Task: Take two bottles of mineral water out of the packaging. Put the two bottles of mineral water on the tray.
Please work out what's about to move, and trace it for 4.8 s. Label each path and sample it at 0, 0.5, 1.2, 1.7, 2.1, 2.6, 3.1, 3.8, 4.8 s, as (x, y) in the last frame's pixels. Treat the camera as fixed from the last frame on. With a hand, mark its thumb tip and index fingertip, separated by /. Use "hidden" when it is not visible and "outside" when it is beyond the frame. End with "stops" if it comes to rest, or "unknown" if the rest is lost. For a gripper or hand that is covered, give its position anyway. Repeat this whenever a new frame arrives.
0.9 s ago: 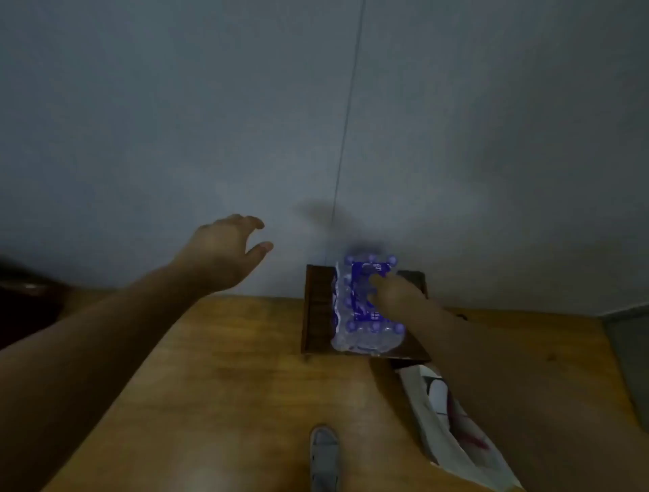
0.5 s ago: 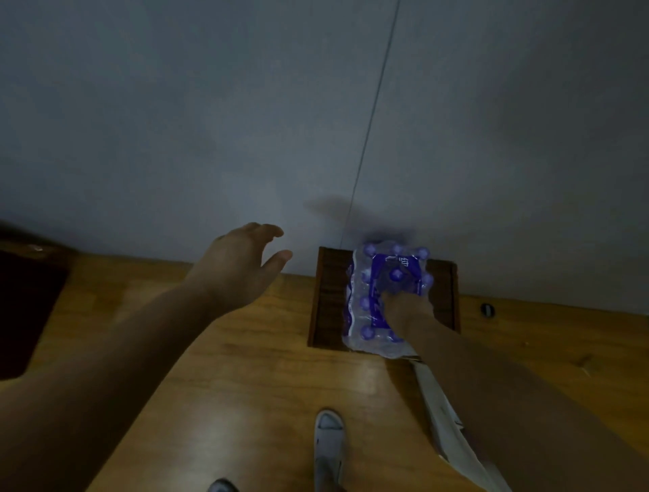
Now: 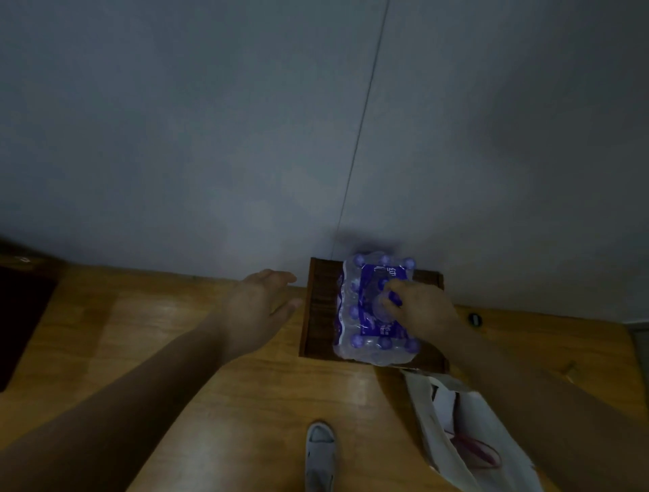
water bottle with purple label: (385, 304) (324, 297) (233, 343) (40, 437) hidden hidden hidden hidden outside
water bottle with purple label: hidden hidden hidden (321, 272) outside hidden hidden hidden hidden
left hand: (298, 298)/(297, 271) (353, 336)/(334, 270) (264, 371)/(241, 317) (104, 471)/(40, 403) unknown
right hand: (384, 297)/(390, 296) (405, 213)/(372, 228) (378, 290)/(383, 286) (343, 244)/(346, 239) unknown

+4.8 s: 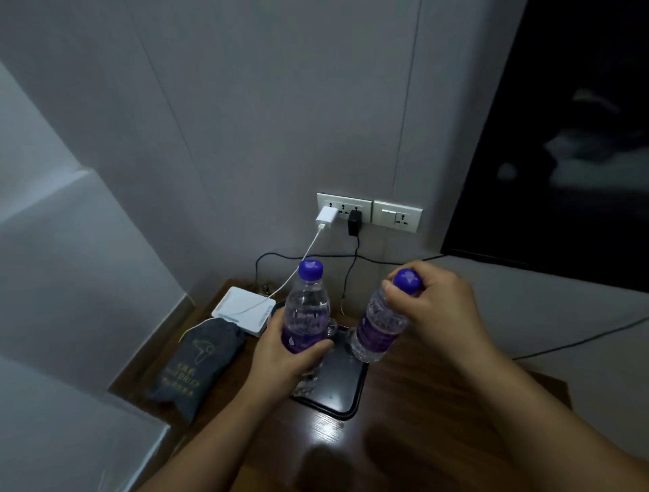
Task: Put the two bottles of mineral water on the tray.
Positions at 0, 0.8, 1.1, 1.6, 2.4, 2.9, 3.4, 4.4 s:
water bottle with purple label: (305, 327) (317, 338) (328, 345) (327, 345) (331, 344) stops
water bottle with purple label: (382, 320) (340, 350) (345, 357) (346, 360) (354, 349) stops
left hand: (331, 347)/(309, 310) (329, 354)/(319, 333) (339, 358)/(329, 337) (339, 359)/(326, 338) (333, 369)/(324, 349) (334, 372)/(330, 354) (332, 370)/(330, 348) (331, 369)/(325, 347)
right hand: (385, 284)/(393, 285) (337, 328)/(347, 333) (343, 334)/(352, 339) (341, 349)/(355, 332) (336, 372)/(357, 356) (341, 372)/(354, 355) (341, 370)/(358, 352) (344, 369)/(360, 351)

